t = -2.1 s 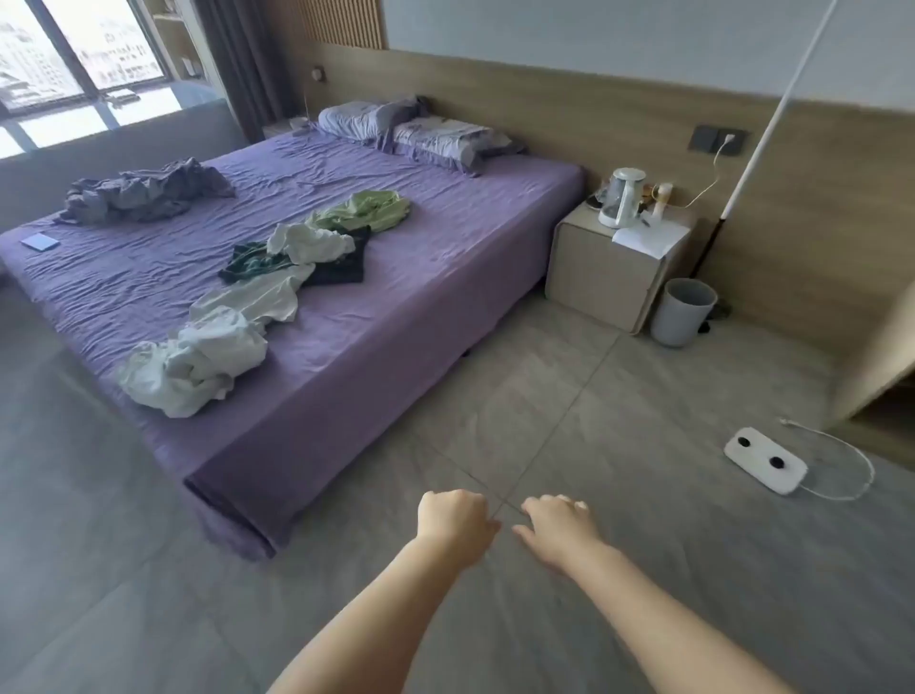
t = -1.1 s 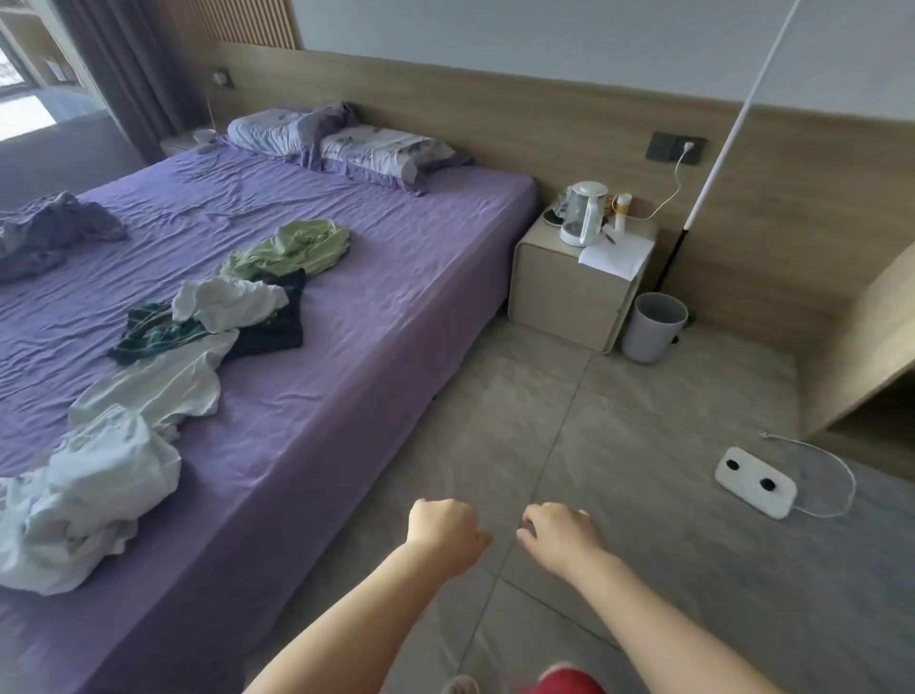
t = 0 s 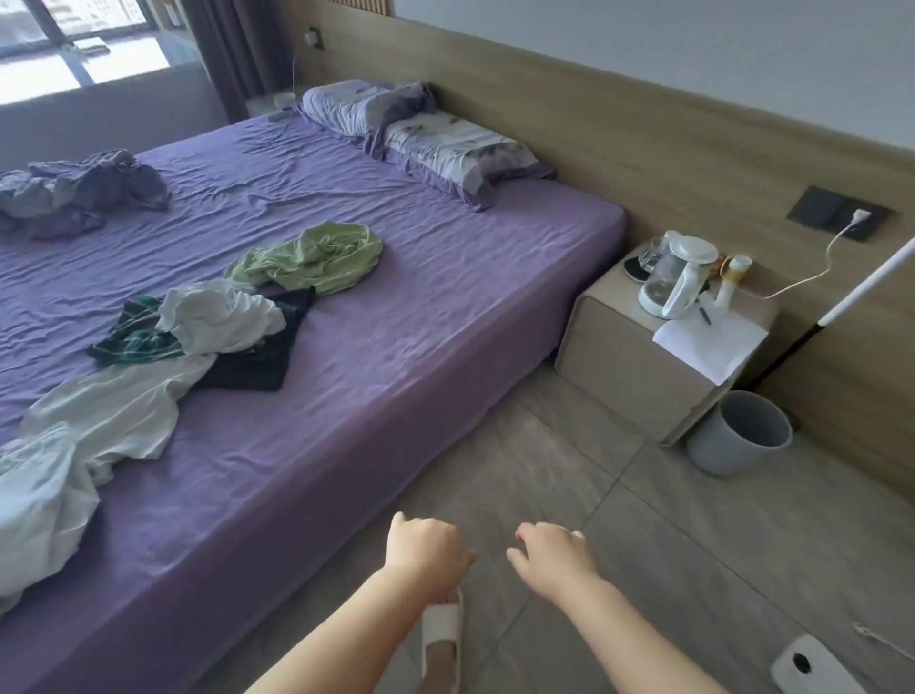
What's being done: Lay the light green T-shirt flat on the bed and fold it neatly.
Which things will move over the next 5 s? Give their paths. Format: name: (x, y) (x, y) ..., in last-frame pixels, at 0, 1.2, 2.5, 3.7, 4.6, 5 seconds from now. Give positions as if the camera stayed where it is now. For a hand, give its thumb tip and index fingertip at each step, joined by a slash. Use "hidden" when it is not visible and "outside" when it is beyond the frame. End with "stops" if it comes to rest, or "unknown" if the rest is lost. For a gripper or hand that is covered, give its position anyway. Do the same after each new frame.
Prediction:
light green T-shirt: (315, 259) (315, 259) (315, 259) (315, 259) (315, 253) (312, 200)
left hand: (469, 540)/(441, 555) (496, 318)/(478, 330) (414, 251)/(405, 268) (350, 226)/(346, 240) (321, 263)/(318, 263) (290, 171)/(283, 174)
right hand: (511, 541)/(521, 532) (515, 320)/(519, 325) (429, 243)/(433, 247) (358, 221)/(362, 227) (342, 247)/(341, 242) (310, 169)/(315, 170)

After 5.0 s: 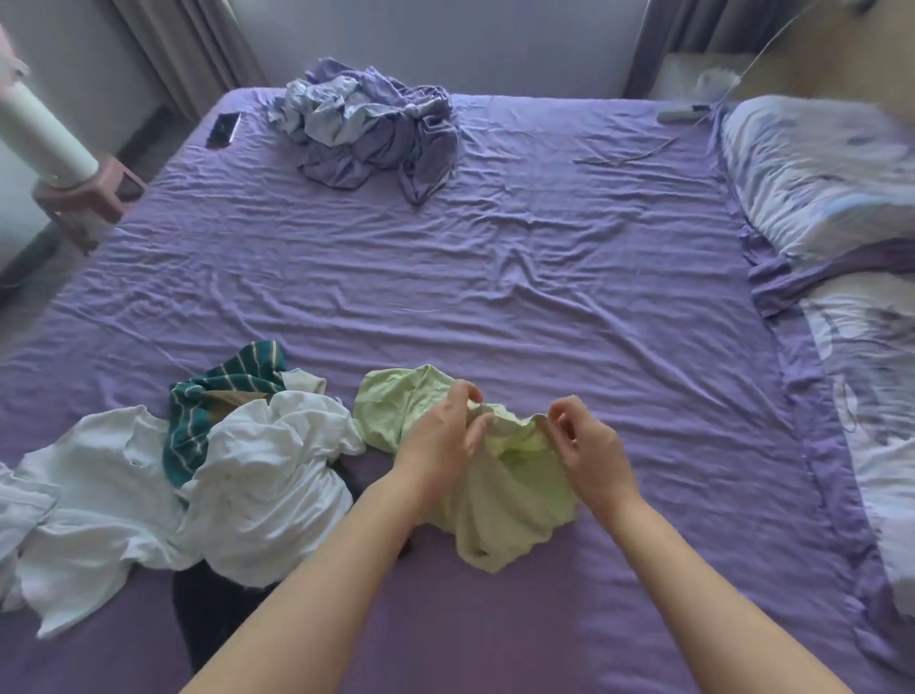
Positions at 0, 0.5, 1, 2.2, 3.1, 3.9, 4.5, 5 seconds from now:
light green T-shirt: (493, 472) (587, 520) outside hidden outside outside outside outside
left hand: (490, 411)/(479, 399) (681, 346)/(642, 355) unknown
right hand: (540, 420)/(550, 424) (810, 327)/(822, 304) unknown

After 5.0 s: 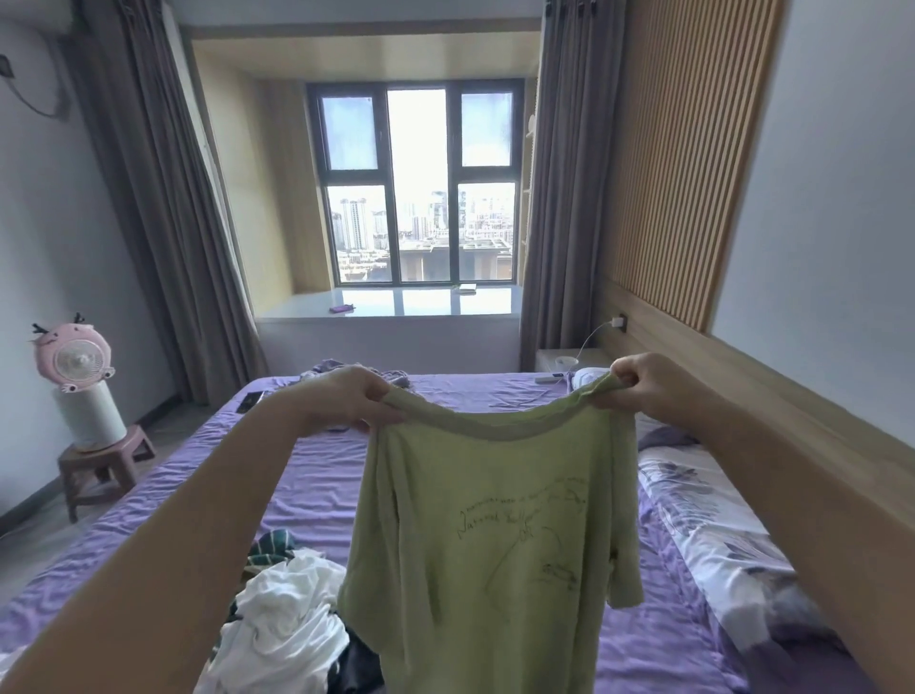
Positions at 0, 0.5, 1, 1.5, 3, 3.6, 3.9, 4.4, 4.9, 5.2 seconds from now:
light green T-shirt: (493, 551) (478, 536) (503, 551) (492, 555) (387, 596) (472, 656) (533, 671) outside (544, 678) (527, 656)
left hand: (411, 416)/(413, 415) (410, 364)/(417, 375) (380, 374)/(386, 375) (365, 340)/(369, 343) (375, 359)/(383, 372) (319, 385)/(336, 392) (393, 355)/(408, 363) (509, 591)/(494, 568) (475, 573)/(478, 568) (475, 553)/(472, 542)
right hand: (587, 402)/(610, 403) (589, 386)/(607, 383) (592, 408)/(584, 395) (619, 394)/(603, 395) (473, 570)/(463, 571) (613, 416)/(615, 455) (692, 387)/(716, 437) (607, 580)/(613, 596) (584, 571)/(578, 568) (563, 570)/(565, 566)

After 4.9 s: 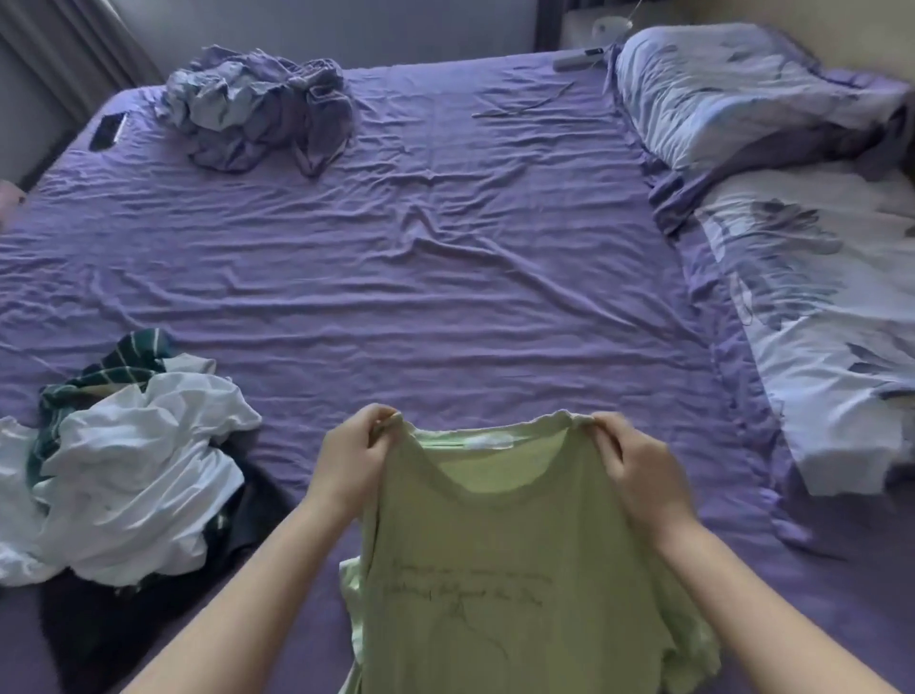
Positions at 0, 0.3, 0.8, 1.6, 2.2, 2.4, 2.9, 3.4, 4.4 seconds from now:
light green T-shirt: (500, 587) (487, 510) (523, 529) (565, 523) (542, 502) (533, 505) (532, 527) (485, 563) (445, 519)
left hand: (395, 429)/(401, 421) (416, 373)/(414, 355) (577, 440)/(588, 434) (638, 431)/(644, 422) (669, 448)/(687, 437) (697, 520)/(699, 500) (722, 526)/(705, 486) (445, 499)/(438, 476) (324, 471)/(309, 468)
right hand: (593, 427)/(582, 417) (557, 396)/(561, 388) (619, 507)/(624, 499) (722, 505)/(740, 495) (748, 526)/(814, 510) (744, 558)/(784, 550) (775, 586)/(796, 591) (482, 532)/(487, 506) (375, 375)/(380, 377)

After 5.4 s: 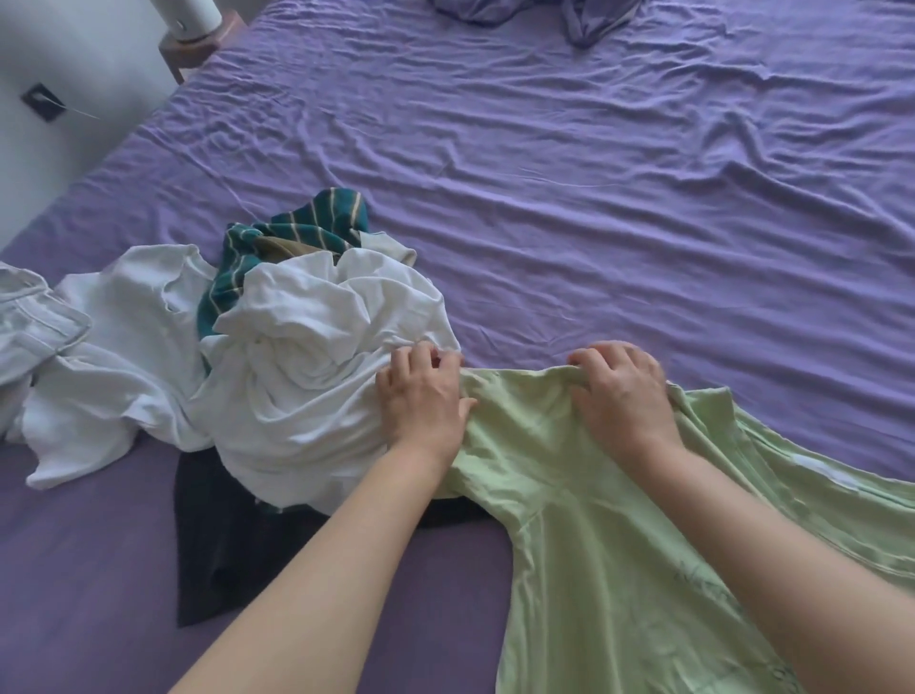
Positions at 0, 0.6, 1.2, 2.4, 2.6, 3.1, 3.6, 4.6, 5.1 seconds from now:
light green T-shirt: (672, 572) (732, 623) outside outside outside outside outside outside outside
left hand: (472, 393)/(458, 361) (438, 488)/(463, 452) (487, 669)/(463, 636) outside outside outside outside unknown
right hand: (581, 395)/(576, 371) (514, 526)/(516, 504) outside/(526, 627) outside outside outside outside outside outside

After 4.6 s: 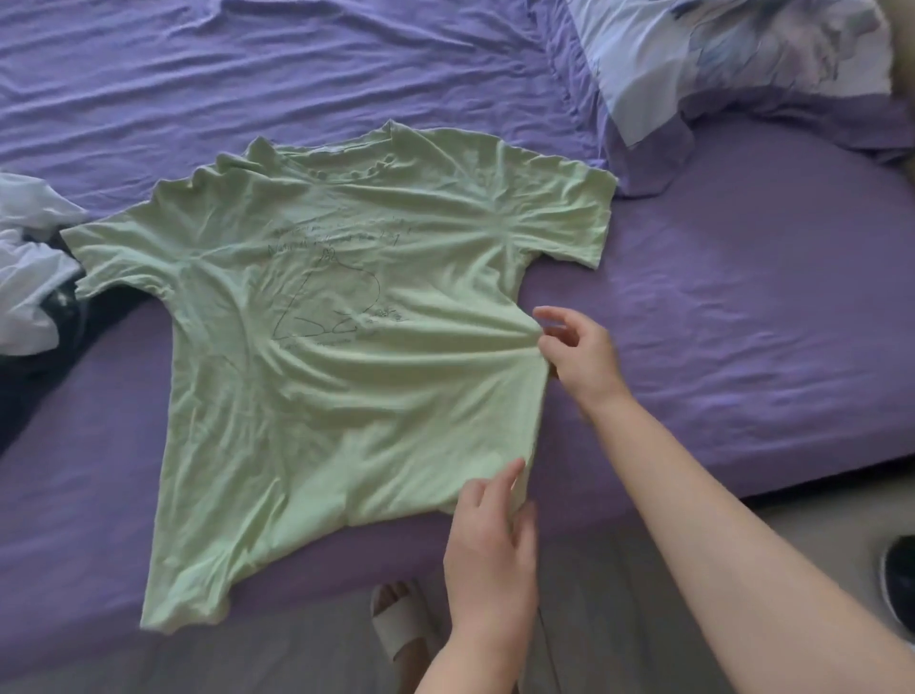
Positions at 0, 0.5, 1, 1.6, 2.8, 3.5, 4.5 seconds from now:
light green T-shirt: (357, 351) (347, 355) (357, 347) (359, 347) (321, 350) (324, 350) (345, 346)
left hand: (529, 504)/(526, 459) (572, 562)/(562, 514) (570, 570)/(573, 502) (439, 586)/(434, 516) (409, 544)/(382, 479) (383, 503)/(393, 496) (279, 517)/(265, 499)
right hand: (540, 344)/(529, 315) (510, 318)/(506, 292) (539, 407)/(540, 361) (489, 543)/(474, 518) (448, 492)/(482, 489) (485, 453)/(494, 465) (449, 469)/(440, 447)

